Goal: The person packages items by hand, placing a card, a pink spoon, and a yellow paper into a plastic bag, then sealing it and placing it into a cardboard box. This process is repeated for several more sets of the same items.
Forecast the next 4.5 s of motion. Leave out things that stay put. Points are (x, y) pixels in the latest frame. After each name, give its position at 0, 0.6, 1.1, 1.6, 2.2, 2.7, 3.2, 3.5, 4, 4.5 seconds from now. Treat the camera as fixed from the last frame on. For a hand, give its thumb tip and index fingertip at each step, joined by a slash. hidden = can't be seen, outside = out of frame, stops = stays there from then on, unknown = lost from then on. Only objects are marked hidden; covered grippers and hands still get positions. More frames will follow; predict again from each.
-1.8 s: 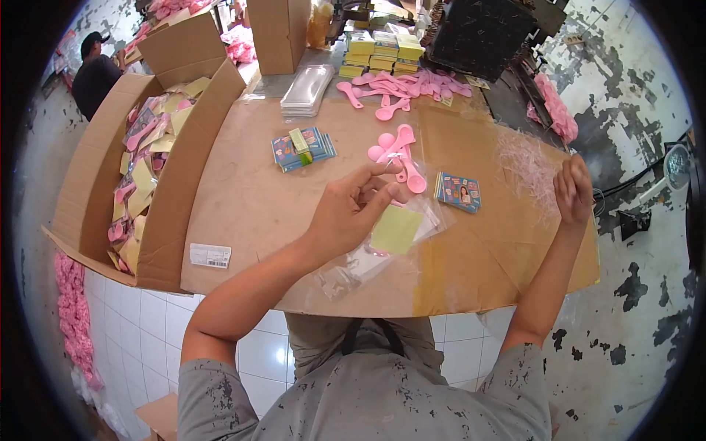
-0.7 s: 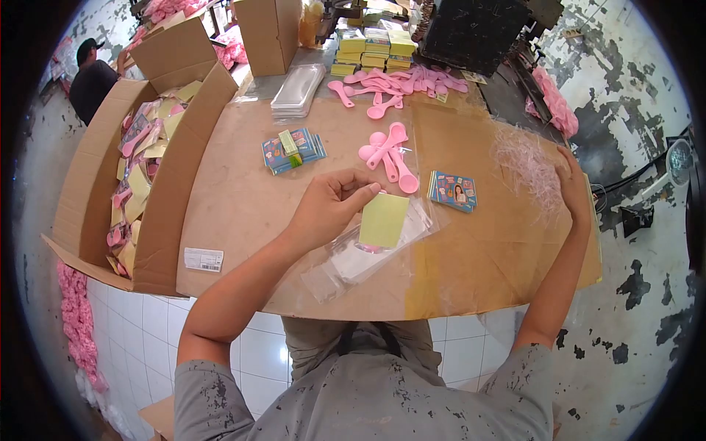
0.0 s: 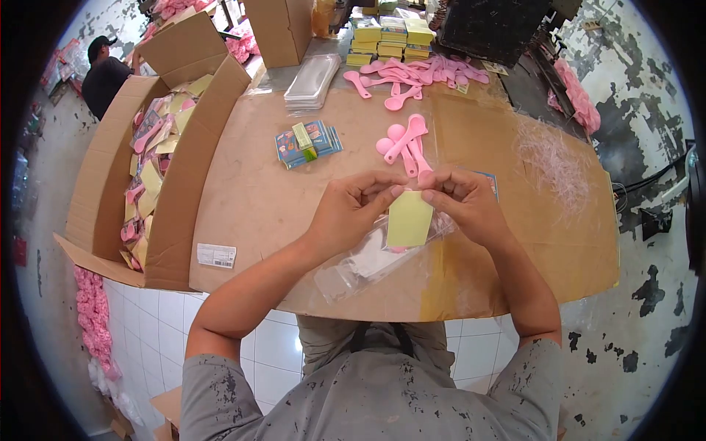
clear packet with yellow card and pink spoon: (409, 219) (416, 222) (415, 224) (412, 206) hidden hidden hidden hidden hidden hidden
blue printed card with yellow back: (490, 181) (490, 181) (490, 181) (490, 181) (490, 181) (486, 188) (450, 200) (435, 210) (453, 178) (449, 190)
left hand: (399, 190)/(407, 184) (397, 190)/(408, 187) (402, 199)/(410, 192) (399, 188)/(405, 165) (351, 143)/(350, 128) (398, 222)/(395, 205) (403, 206)/(402, 192) (409, 212)/(407, 182) (402, 206)/(399, 171) (406, 218)/(405, 175)
right hand: (426, 196)/(420, 186) (441, 197)/(432, 192) (436, 199)/(430, 190) (430, 212)/(421, 194) (487, 175)/(488, 157) (497, 188)/(499, 177) (457, 198)/(454, 193) (431, 213)/(430, 205) (460, 188)/(459, 158) (459, 193)/(451, 171)

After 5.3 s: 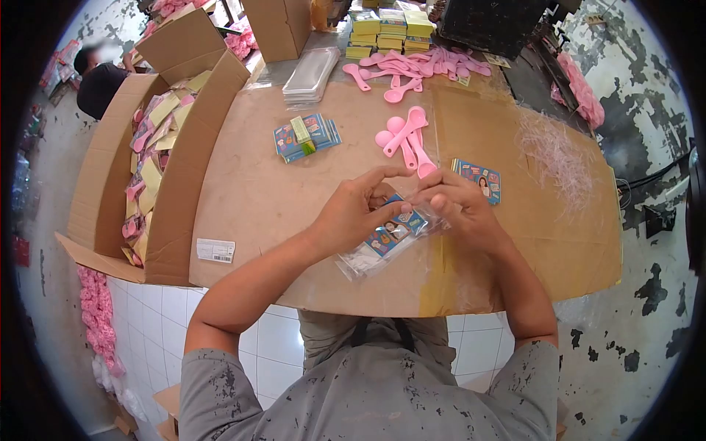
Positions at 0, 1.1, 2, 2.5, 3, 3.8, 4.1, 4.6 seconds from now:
blue printed card with yellow back: (393, 228) (394, 226) (408, 224) (389, 247) (384, 255) (383, 231) (386, 230) (403, 214)
clear plastic bag: (386, 234) (385, 236) (401, 231) (391, 239) (386, 249) (384, 226) (387, 225) (403, 209)
pink plastic spoon: (421, 158) (430, 172) (410, 235) hidden hidden (389, 202) (393, 196) (398, 184)
left hand: (407, 209)/(410, 174) (408, 205)/(415, 193) (403, 199)/(417, 171) (401, 207)/(414, 171) (401, 214)/(409, 173) (394, 182)/(403, 158) (394, 186)/(402, 168) (393, 178)/(401, 164)
right hand: (429, 199)/(424, 195) (434, 161)/(449, 120) (432, 213)/(424, 205) (433, 188)/(430, 171) (418, 176)/(419, 158) (588, 174)/(584, 156) (519, 167)/(520, 142) (426, 188)/(419, 170)

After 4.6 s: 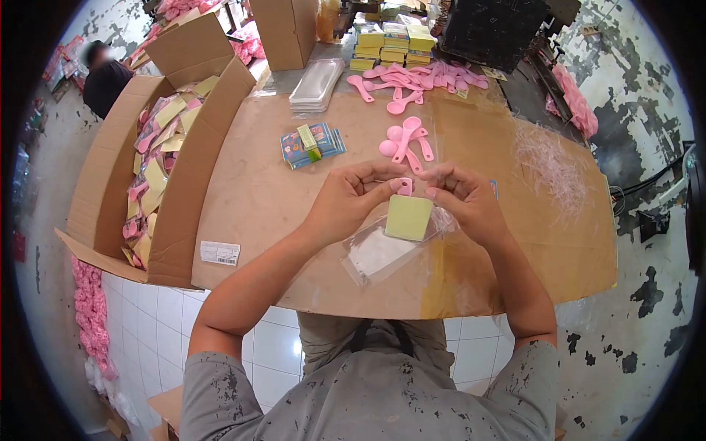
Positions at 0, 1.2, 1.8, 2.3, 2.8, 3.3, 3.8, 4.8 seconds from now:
blue printed card with yellow back: (408, 217) (413, 227) (403, 193) hidden hidden hidden hidden hidden
clear plastic bag: (408, 213) (414, 222) (403, 191) hidden hidden hidden hidden hidden
pink plastic spoon: (405, 189) (408, 193) (391, 150) hidden hidden hidden hidden hidden
blue printed card with yellow back: (492, 186) (492, 186) (482, 188) (475, 190) (452, 205) (446, 197) (443, 194) (398, 226)
clear plastic bag: (388, 245) (388, 245) (388, 245) (388, 245) (409, 230) (406, 213) (412, 222) (405, 222)
left hand: (399, 184)/(405, 171) (400, 193)/(406, 183) (377, 174)/(385, 164) (400, 212)/(397, 195) (400, 215)/(399, 203) (387, 175)/(391, 165) (406, 205)/(406, 177) (409, 210)/(413, 177)
right hand: (429, 193)/(422, 177) (437, 195)/(432, 175) (452, 188)/(444, 165) (491, 189)/(492, 178) (474, 203)/(474, 196) (459, 194)/(457, 184) (465, 186)/(462, 173) (438, 201)/(429, 192)

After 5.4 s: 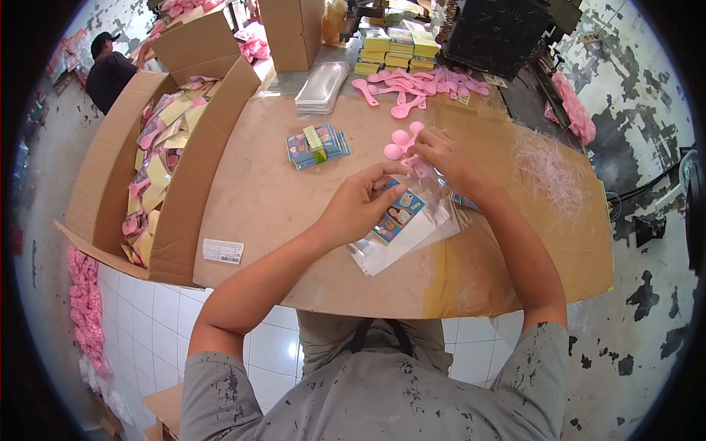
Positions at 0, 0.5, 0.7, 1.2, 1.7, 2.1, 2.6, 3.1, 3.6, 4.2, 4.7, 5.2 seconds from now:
blue printed card with yellow back: (396, 213) (395, 214) (402, 222) (400, 230) (402, 231) (417, 202) (413, 220) (403, 231) (404, 222) (407, 220) (416, 211) (423, 217)
clear plastic bag: (395, 217) (394, 218) (399, 227) (396, 234) (393, 236) (415, 209) (410, 217) (399, 233) (402, 220) (406, 219) (417, 211) (425, 217)
pink plastic spoon: (415, 135) (442, 161) (438, 167) (430, 174) (393, 243) (398, 244) (404, 247) (383, 255) (390, 252) (397, 248) (414, 236) (423, 246)
left hand: (404, 194)/(410, 174) (408, 195)/(411, 173) (414, 201)/(421, 187) (412, 200)/(419, 190) (416, 204)/(430, 188) (412, 212)/(422, 180) (403, 195)/(418, 174) (404, 205)/(405, 170) (403, 196)/(411, 171) (400, 180)/(410, 173) (405, 190)/(411, 178) (405, 194)/(416, 186)
right hand: (423, 164)/(411, 153) (445, 150)/(445, 116) (445, 156)/(451, 119) (444, 163)/(455, 135) (436, 201)/(427, 194) (439, 182)/(444, 175) (431, 175)/(431, 161) (417, 181)/(415, 164) (548, 181)/(545, 185) (489, 190)/(486, 166) (438, 193)/(433, 181) (450, 192)/(441, 187)

